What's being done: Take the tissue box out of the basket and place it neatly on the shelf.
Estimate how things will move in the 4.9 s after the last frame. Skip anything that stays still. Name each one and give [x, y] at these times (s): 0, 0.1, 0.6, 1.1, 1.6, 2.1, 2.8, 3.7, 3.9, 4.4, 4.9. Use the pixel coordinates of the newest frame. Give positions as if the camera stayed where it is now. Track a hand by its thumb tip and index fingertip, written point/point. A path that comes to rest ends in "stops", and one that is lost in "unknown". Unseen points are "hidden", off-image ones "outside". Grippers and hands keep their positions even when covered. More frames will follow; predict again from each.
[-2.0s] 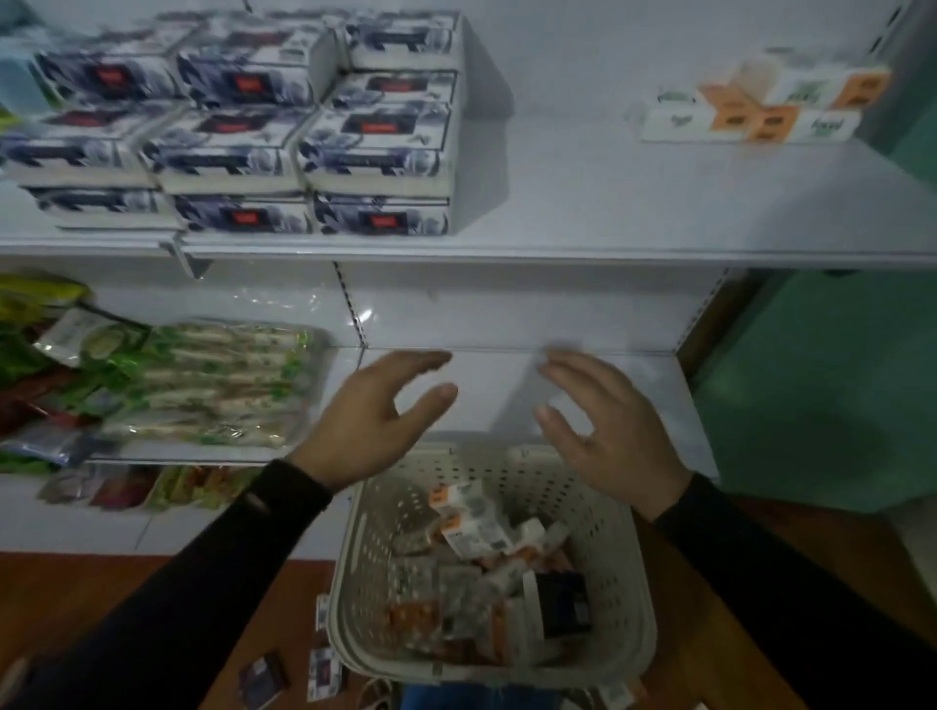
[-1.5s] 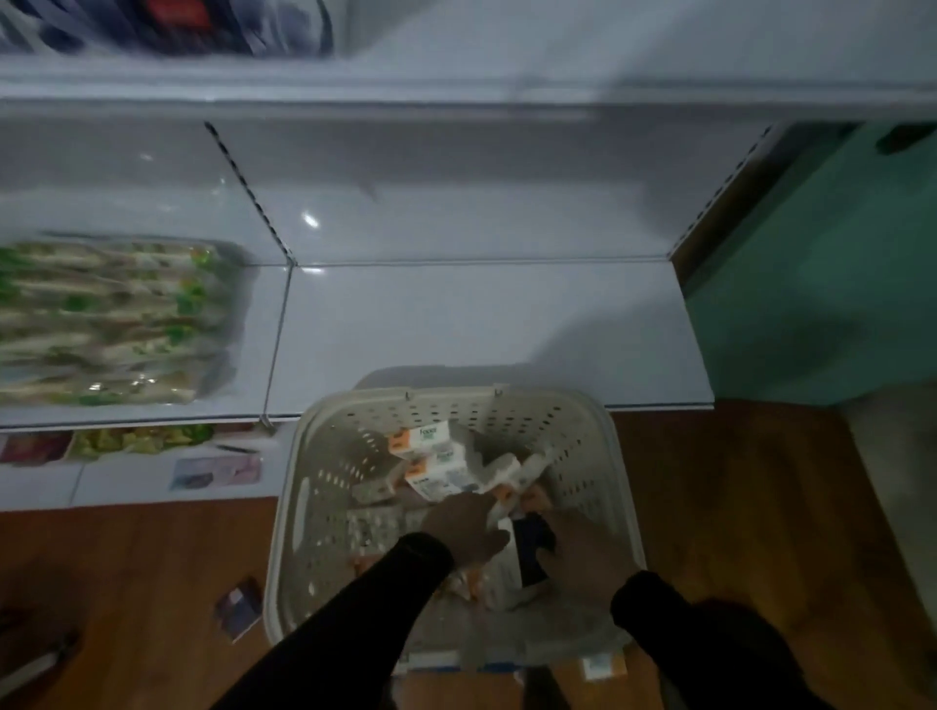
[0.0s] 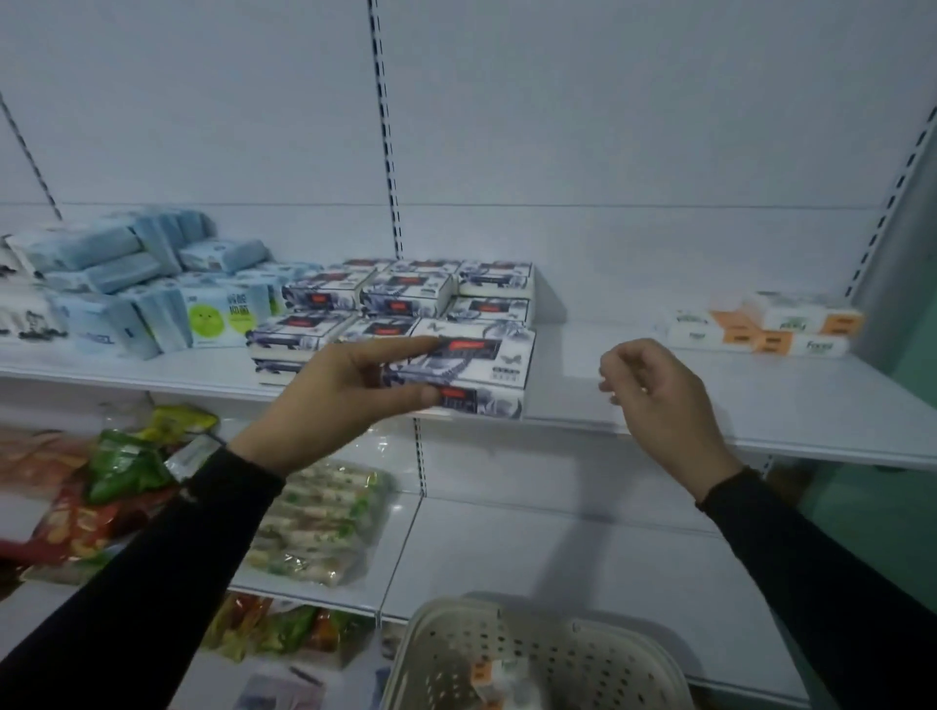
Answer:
blue and white tissue pack: [466, 366] [477, 330] [498, 316] [493, 296] [494, 293] [484, 297] stops
orange and white tissue pack: outside outside outside outside outside outside outside [561, 595] [586, 548] [743, 392] [725, 373]
left hand: [435, 397]/[446, 340] [455, 350]/[458, 298] [485, 335]/[483, 292] [533, 310]/[511, 297] [520, 296]/[499, 311] [504, 361]/[507, 336] [490, 707]/[488, 683] [527, 591]/[529, 565] [550, 539]/[554, 510] [637, 403]/[622, 386] [650, 417]/[600, 402]
right hand: [604, 361]/[604, 371] [601, 358]/[602, 354] [607, 383]/[620, 375] [604, 387]/[618, 378] [600, 390]/[614, 371] [621, 389]/[624, 366] [557, 709]/[565, 686] [603, 622]/[592, 576] [607, 606]/[609, 527] [771, 418]/[775, 378] [701, 400]/[698, 374]

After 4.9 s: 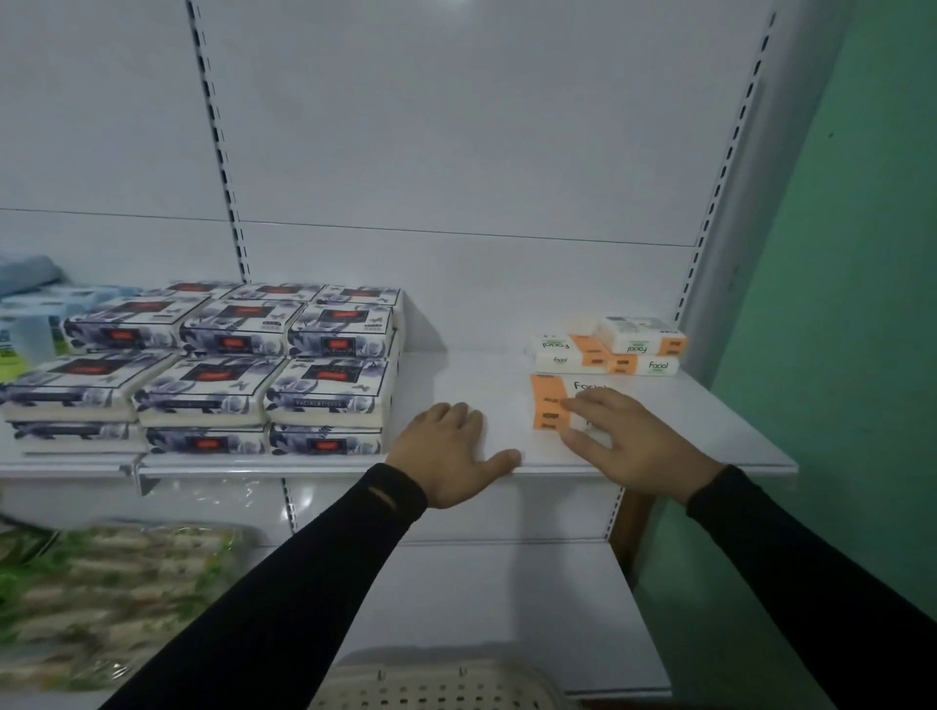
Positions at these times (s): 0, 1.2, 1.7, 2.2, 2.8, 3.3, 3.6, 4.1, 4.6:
orange and white tissue pack: [583, 401] [473, 363] [492, 355] stops
left hand: [516, 452]/[471, 436] [520, 454]/[476, 425] [519, 457]/[477, 418] [520, 456]/[476, 420] [520, 455]/[476, 419] [523, 454]/[478, 424] [521, 456]/[475, 436] [449, 669]/[453, 633] outside
right hand: [562, 430]/[560, 401] [471, 378]/[467, 357] [533, 366]/[544, 359] [538, 355]/[550, 367] [491, 366]/[494, 352] [470, 356]/[481, 345] [504, 384]/[508, 351] [510, 627]/[508, 596] outside

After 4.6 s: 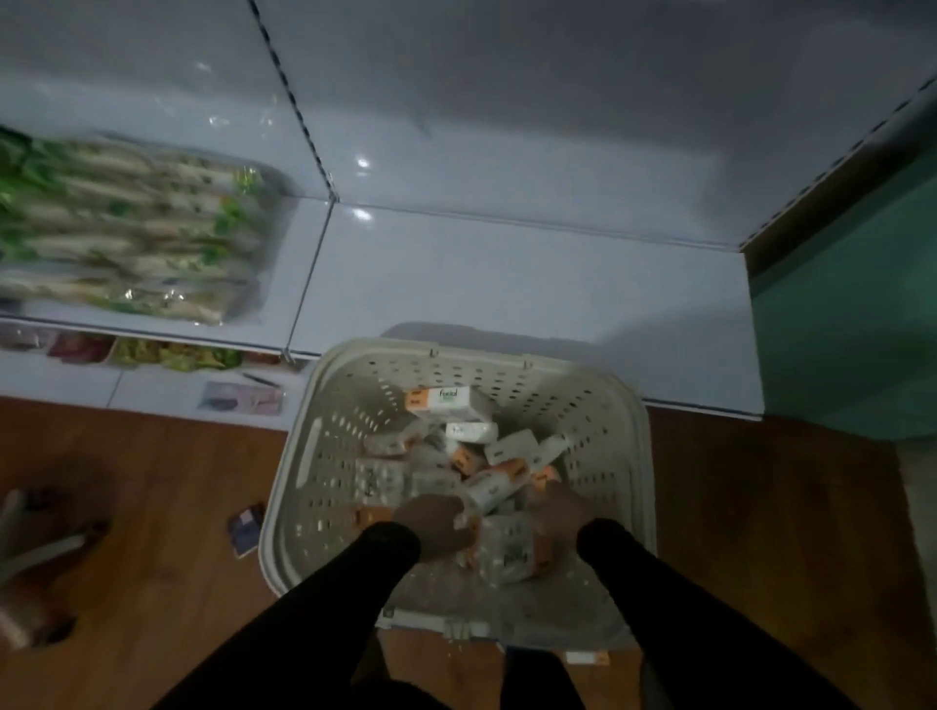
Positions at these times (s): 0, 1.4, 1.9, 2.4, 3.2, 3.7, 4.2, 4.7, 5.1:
orange and white tissue pack: [509, 545] hidden outside outside outside outside stops
orange and white tissue pack: [447, 403] [447, 403] [447, 403] [447, 403] [447, 403] [447, 403] [447, 403] [459, 426] [492, 380]

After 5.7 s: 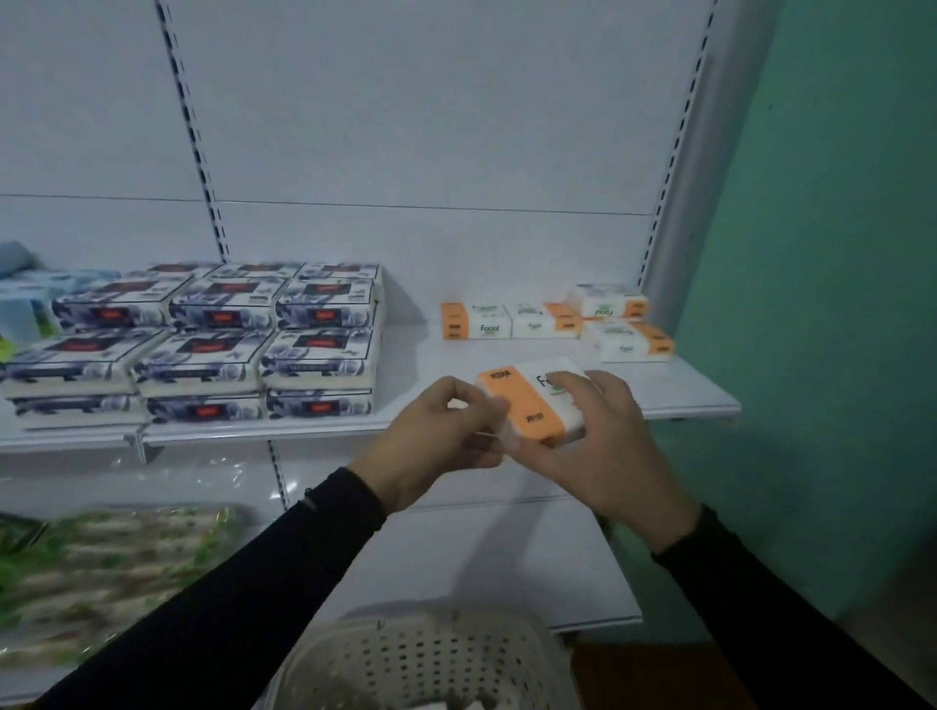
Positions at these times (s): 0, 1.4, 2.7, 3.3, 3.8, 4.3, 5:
orange and white tissue pack: [533, 400] [549, 338] [560, 343] stops
orange and white tissue pack: outside outside outside outside outside outside [447, 554]
left hand: [503, 402]/[483, 410] [490, 405]/[452, 390] [479, 458]/[475, 428] outside outside outside [425, 533]/[425, 519]
right hand: [504, 449]/[547, 375] [525, 350]/[542, 343] [533, 439]/[534, 412] [451, 707]/[461, 688] outside outside [454, 652]/[451, 524]

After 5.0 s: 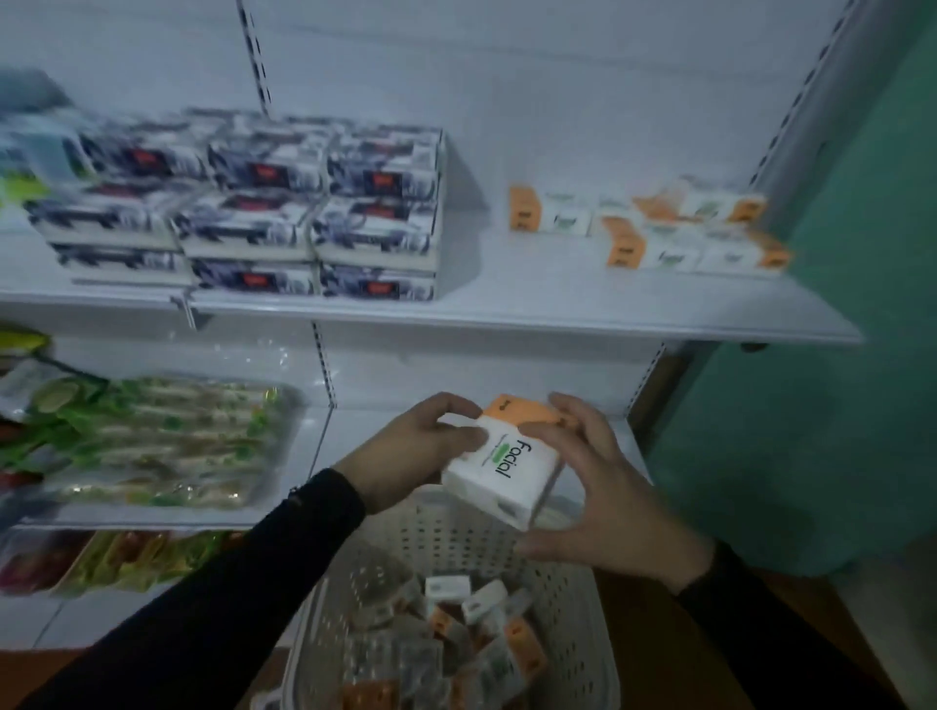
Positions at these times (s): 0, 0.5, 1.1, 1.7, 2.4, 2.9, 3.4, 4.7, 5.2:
orange and white tissue pack: [509, 458] [630, 285] [566, 264] [550, 235] [560, 235] stops
orange and white tissue pack: [472, 695] [472, 695] [472, 695] [472, 695] [472, 695] [472, 695] [472, 695] [537, 418] [641, 253]
left hand: [484, 434]/[482, 420] [555, 324]/[528, 300] [561, 334]/[506, 286] [558, 335]/[506, 277] [558, 334]/[508, 280] [514, 384]/[507, 352] [435, 607]/[427, 588] [501, 405]/[503, 401] [524, 215]/[501, 191]
right hand: [515, 554]/[516, 429] [610, 308]/[648, 262] [571, 283]/[565, 269] [541, 250]/[544, 226] [541, 240]/[558, 237] [580, 344]/[575, 309] [486, 599]/[494, 582] [515, 489]/[534, 372] [598, 307]/[644, 226]

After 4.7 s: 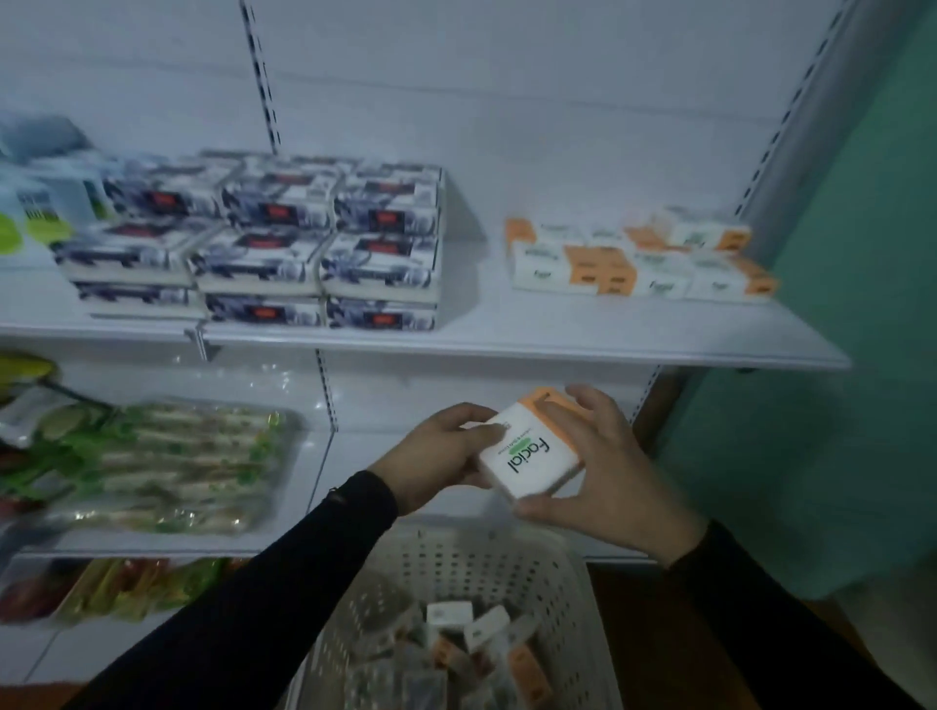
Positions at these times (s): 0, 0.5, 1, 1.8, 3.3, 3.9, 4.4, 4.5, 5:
orange and white tissue pack: [536, 444] [635, 286] [622, 232] [626, 220] [627, 218] [621, 241] hidden hidden hidden
orange and white tissue pack: [518, 679] [518, 679] [518, 679] [518, 679] [518, 679] [518, 679] [479, 680] [467, 689] [479, 607]
left hand: [501, 431]/[503, 427] [520, 253]/[498, 229] [464, 281]/[428, 251] [456, 286]/[426, 257] [468, 269]/[434, 231] [484, 538]/[476, 499] [451, 683]/[444, 659] [452, 697]/[447, 674] [457, 601]/[442, 603]
right hand: [516, 514]/[532, 399] [591, 339]/[633, 262] [581, 258]/[625, 222] [592, 226]/[634, 207] [609, 230]/[616, 211] [546, 511]/[540, 472] [469, 685]/[482, 655] [458, 705]/[474, 669] [501, 591]/[499, 577]

